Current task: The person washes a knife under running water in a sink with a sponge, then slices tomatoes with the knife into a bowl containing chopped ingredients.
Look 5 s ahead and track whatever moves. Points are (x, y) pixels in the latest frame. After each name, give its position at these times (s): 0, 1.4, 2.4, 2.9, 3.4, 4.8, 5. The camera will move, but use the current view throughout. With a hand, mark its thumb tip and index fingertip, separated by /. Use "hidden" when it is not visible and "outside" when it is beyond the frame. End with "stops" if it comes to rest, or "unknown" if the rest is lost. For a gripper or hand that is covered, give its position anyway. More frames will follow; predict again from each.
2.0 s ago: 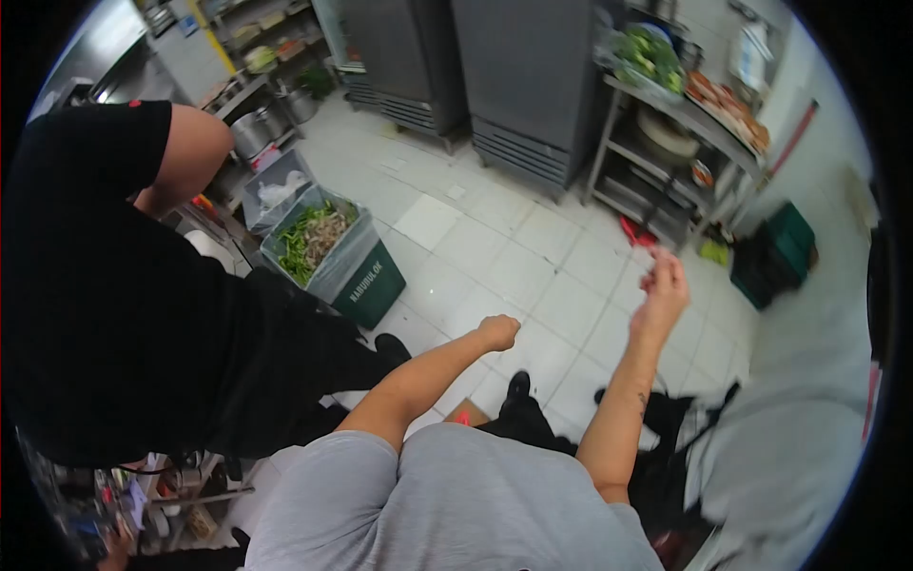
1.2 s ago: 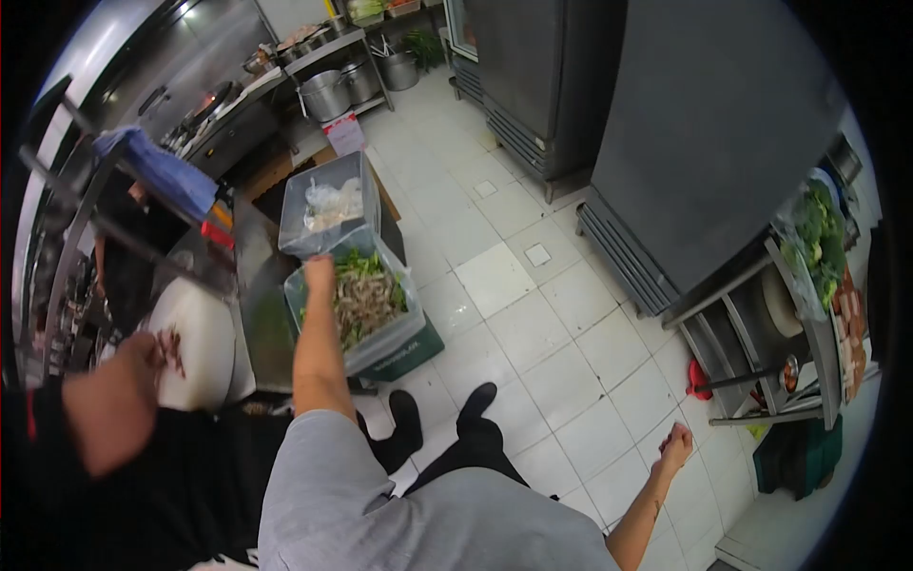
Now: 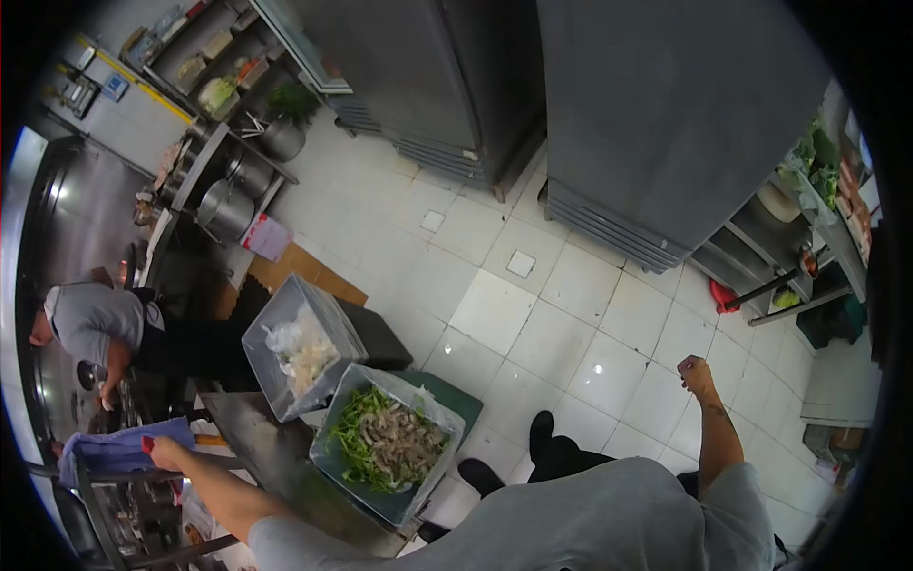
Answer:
red-handled chef's knife: (148, 445) (800, 424) (715, 497) outside outside hidden hidden
small steel bowl of tomatoes: (809, 263) (809, 263) (805, 298) (712, 526) outside hidden hidden
left hand: (156, 439)/(161, 447) (814, 371)/(808, 371) (795, 298)/(793, 297) (719, 506)/(714, 504) outside unknown
right hand: (681, 367)/(681, 370) (790, 422)/(785, 424) (698, 499)/(693, 496) (598, 569)/(595, 564) outside unknown

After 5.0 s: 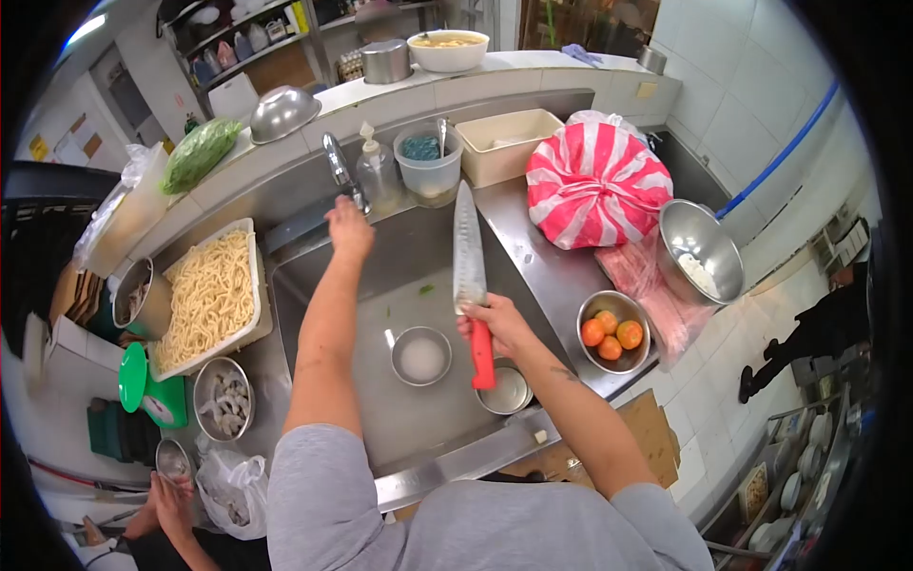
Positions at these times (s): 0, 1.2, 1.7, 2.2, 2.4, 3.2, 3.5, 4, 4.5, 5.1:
red-handled chef's knife: (472, 285) (409, 338) (414, 336) (440, 305) (445, 312) (446, 335) (441, 365) (434, 311) (413, 348) (405, 327)
green and blue sponge: (421, 147) (414, 147) (435, 115) (463, 305) (467, 320) (455, 315) (476, 278) (440, 327) (434, 245) (433, 157)
left hand: (373, 232)/(355, 206) (417, 385)/(402, 386) (436, 375)/(416, 370) (466, 342)/(444, 338) (471, 349)/(451, 343) (455, 389)/(439, 378) (447, 423)/(429, 412) (445, 368)/(431, 361) (428, 394)/(410, 384) (418, 349)/(402, 352)
right hand: (465, 304)/(464, 304) (422, 145)/(415, 135) (431, 116)/(445, 108) (481, 283)/(468, 285) (472, 302)/(456, 304) (438, 304)/(441, 304) (458, 266)/(462, 271) (418, 333)/(420, 329) (414, 255)/(429, 251) (359, 241)/(361, 247)

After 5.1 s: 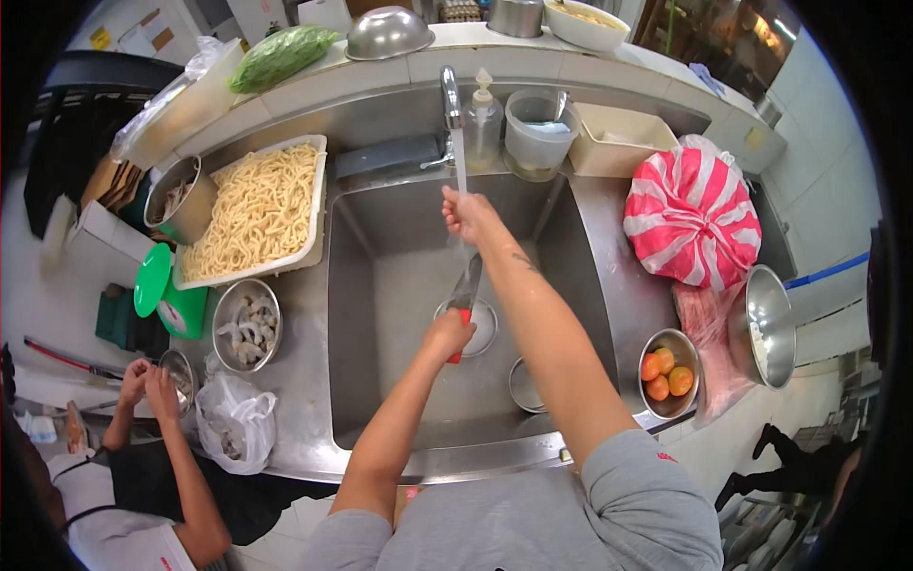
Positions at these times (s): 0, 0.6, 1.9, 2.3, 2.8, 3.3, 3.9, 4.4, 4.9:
red-handled chef's knife: (465, 297) (462, 281) (467, 265) (450, 268) (465, 278) (480, 249) (647, 219) (737, 204) (734, 231)
small steel bowl of tomatoes: (668, 374) (668, 374) (668, 374) (668, 374) (668, 374) (668, 374) (668, 374) (666, 375) (643, 346)
left hand: (472, 325)/(453, 322) (463, 299)/(469, 310) (462, 306)/(443, 284) (453, 317)/(425, 292) (475, 196)/(482, 195) (466, 304)/(452, 281) (645, 265)/(638, 259) (733, 238)/(727, 217) (669, 348)/(660, 318)
right hand: (445, 194)/(446, 201) (447, 242)/(450, 247) (474, 240)/(474, 235) (453, 230)/(455, 232) (466, 252)/(466, 252) (491, 220)/(500, 234) (668, 296)/(661, 292) (687, 348)/(686, 328) (672, 330)/(662, 324)

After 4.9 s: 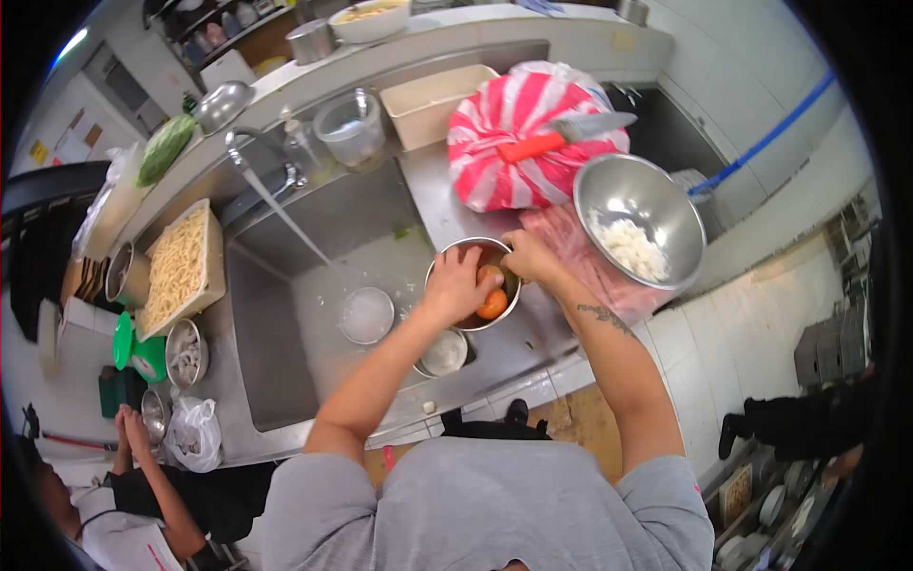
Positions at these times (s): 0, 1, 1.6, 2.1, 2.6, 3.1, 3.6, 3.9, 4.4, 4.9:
small steel bowl of tomatoes: (474, 284) (376, 251) (398, 254) (402, 258) (474, 260) (509, 278) stops
left hand: (495, 278)/(479, 251) (361, 248)/(346, 241) (381, 253)/(364, 249) (376, 249)/(374, 243) (484, 244)/(486, 233) (338, 150)/(340, 151) (294, 231)/(302, 229) (272, 194)/(277, 196) (315, 229)/(317, 225) (554, 154)/(550, 132)
right hand: (507, 259)/(498, 256) (338, 271)/(332, 258) (355, 278)/(353, 267) (364, 282)/(359, 267) (507, 266)/(515, 251) (534, 303)/(558, 279) (322, 242)/(320, 239) (291, 247)/(291, 249) (374, 303)/(368, 298) (468, 357)/(456, 355)

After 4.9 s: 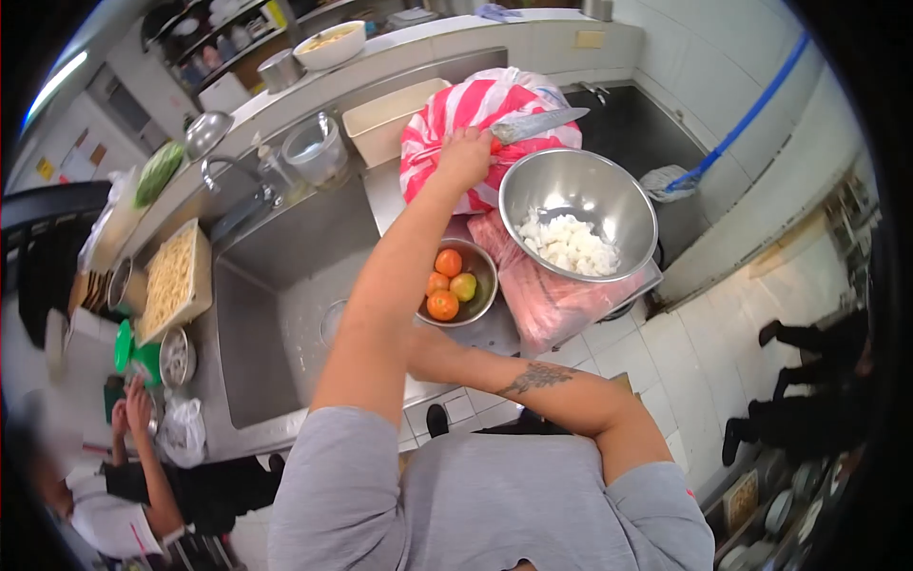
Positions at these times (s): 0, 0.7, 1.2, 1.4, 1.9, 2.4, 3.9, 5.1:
red-handled chef's knife: (514, 130) (342, 301) (386, 303) (382, 305) (393, 299) (426, 293) (409, 279) (361, 326)
small steel bowl of tomatoes: (455, 281) (455, 281) (455, 281) (455, 281) (455, 281) (455, 281) (455, 281) (418, 317)
red-orange tomato: (448, 263) (448, 263) (444, 270) (430, 253) (409, 266) (432, 267) (457, 270) (583, 243)
left hand: (490, 157)/(485, 136) (357, 324)/(362, 327) (391, 326)/(396, 310) (371, 310)/(393, 315) (382, 311)/(390, 292) (418, 300)/(413, 283) (430, 291)/(424, 285) (385, 342)/(382, 336)
right hand: (403, 358)/(392, 357) (443, 310)/(435, 287) (441, 272)/(454, 253) (428, 252)/(434, 239) (414, 260)/(411, 251) (438, 264)/(436, 260) (452, 274)/(456, 262) (646, 216)/(671, 200)

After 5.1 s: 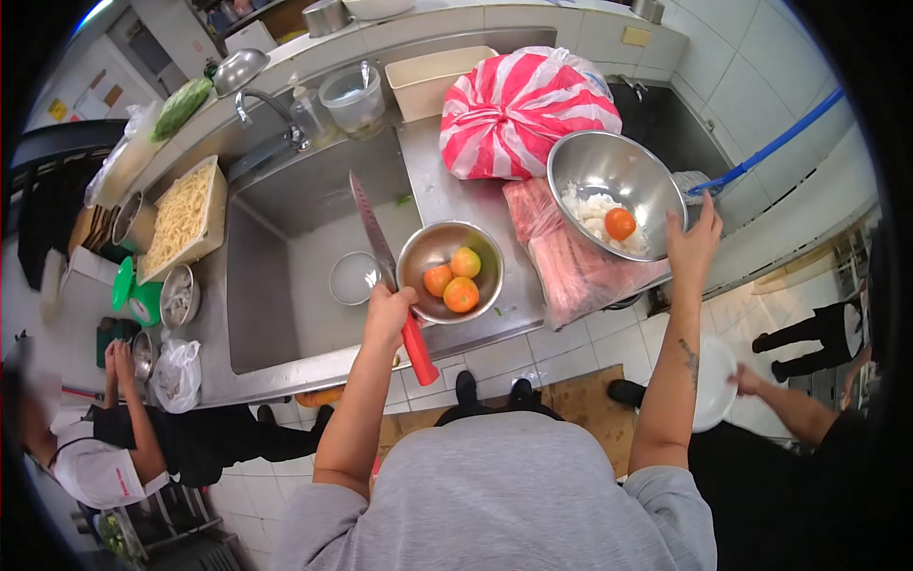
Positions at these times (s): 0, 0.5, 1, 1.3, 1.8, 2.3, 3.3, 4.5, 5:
red-handled chef's knife: (388, 274) (336, 193) (545, 116) (586, 148) (437, 187) (484, 233) (478, 234) (487, 212) (477, 228)
small steel bowl of tomatoes: (449, 271) (395, 182) (592, 154) (622, 192) (613, 193) stops
large steel bowl of chopped onion: (616, 196) (524, 257) (471, 287) (475, 278) (464, 249) stops
red-orange tomato: (619, 223) (539, 290) (493, 298) (484, 277) (475, 266) (482, 231) (474, 226) (472, 219) (480, 226)
left hand: (412, 292)/(409, 287) (362, 203)/(356, 197) (558, 138)/(551, 131) (601, 157)/(585, 164) (440, 169)/(450, 198) (477, 235)/(466, 227) (478, 221)/(470, 222) (481, 225)/(462, 212) (472, 227)/(459, 222)
right hand: (681, 208)/(705, 199) (605, 268)/(593, 242) (521, 236)/(512, 227) (519, 221)/(518, 199) (482, 272)/(474, 245) (498, 217)/(483, 218) (490, 222)/(482, 225) (482, 226)/(468, 215) (488, 223)/(479, 220)

